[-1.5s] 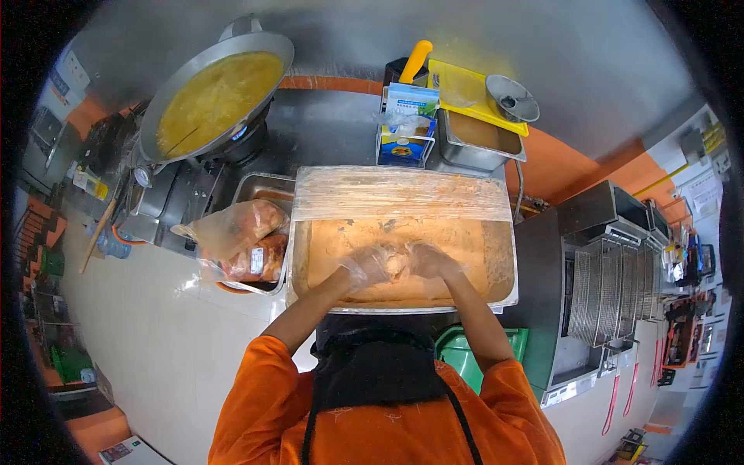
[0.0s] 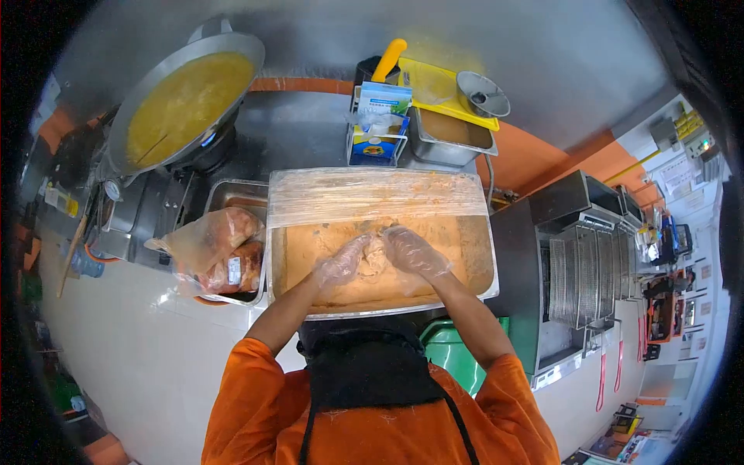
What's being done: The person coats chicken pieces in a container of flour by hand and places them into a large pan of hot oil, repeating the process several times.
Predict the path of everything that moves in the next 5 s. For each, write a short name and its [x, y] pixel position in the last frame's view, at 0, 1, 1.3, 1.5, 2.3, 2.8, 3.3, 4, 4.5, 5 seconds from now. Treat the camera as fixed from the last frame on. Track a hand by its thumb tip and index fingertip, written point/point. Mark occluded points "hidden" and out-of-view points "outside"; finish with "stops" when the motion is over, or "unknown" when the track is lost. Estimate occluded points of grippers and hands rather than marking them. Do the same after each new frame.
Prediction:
flour-coated chicken piece: [373, 250] [415, 250] [420, 251] [434, 251] [446, 252] [427, 238] [192, 91] [164, 124] stops
left hand: [369, 236]/[377, 235] [354, 261]/[371, 242] [358, 256]/[371, 243] [356, 257]/[372, 243] [367, 254]/[373, 239] [347, 238]/[346, 220] [292, 231]/[299, 212] [285, 234]/[295, 220] [321, 228]/[328, 218] [362, 236]/[374, 233]
right hand: [390, 242]/[390, 239] [419, 258]/[417, 256] [420, 263]/[416, 246] [428, 260]/[426, 249] [450, 256]/[442, 243] [419, 245]/[408, 222] [156, 101]/[162, 83] [135, 118]/[141, 89] [363, 179]/[352, 159] [371, 246]/[378, 237]

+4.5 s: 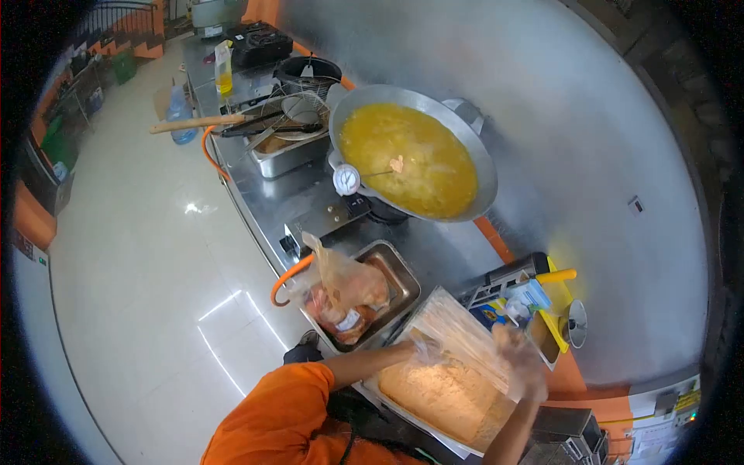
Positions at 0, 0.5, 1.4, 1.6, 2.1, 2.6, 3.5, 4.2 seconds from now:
left hand: [450, 357]/[454, 351] [462, 377]/[466, 378] [441, 377]/[454, 366] [447, 381]/[465, 372] [458, 365]/[455, 363] [443, 375]/[449, 374] [474, 384]/[471, 378] [458, 374]/[459, 373]
right hand: [500, 350]/[503, 332] [453, 383]/[460, 379] [450, 394]/[453, 392] [450, 396]/[456, 396] [445, 403]/[459, 382] [445, 405]/[454, 386] [460, 412]/[459, 393] [455, 413]/[464, 397]

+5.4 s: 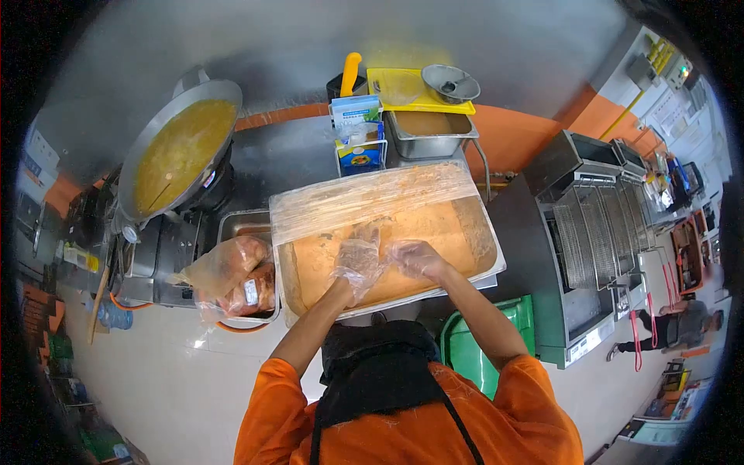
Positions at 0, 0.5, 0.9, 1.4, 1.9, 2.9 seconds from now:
left hand: [391, 251]/[373, 225] [396, 266]/[389, 239] [393, 274]/[391, 252] [370, 258]/[367, 243] [384, 288]/[384, 276] [371, 262]/[386, 238]
right hand: [397, 243]/[396, 248] [403, 233]/[397, 232] [389, 229]/[388, 224] [392, 234]/[395, 237] [394, 226]/[396, 230] [449, 170]/[439, 152]

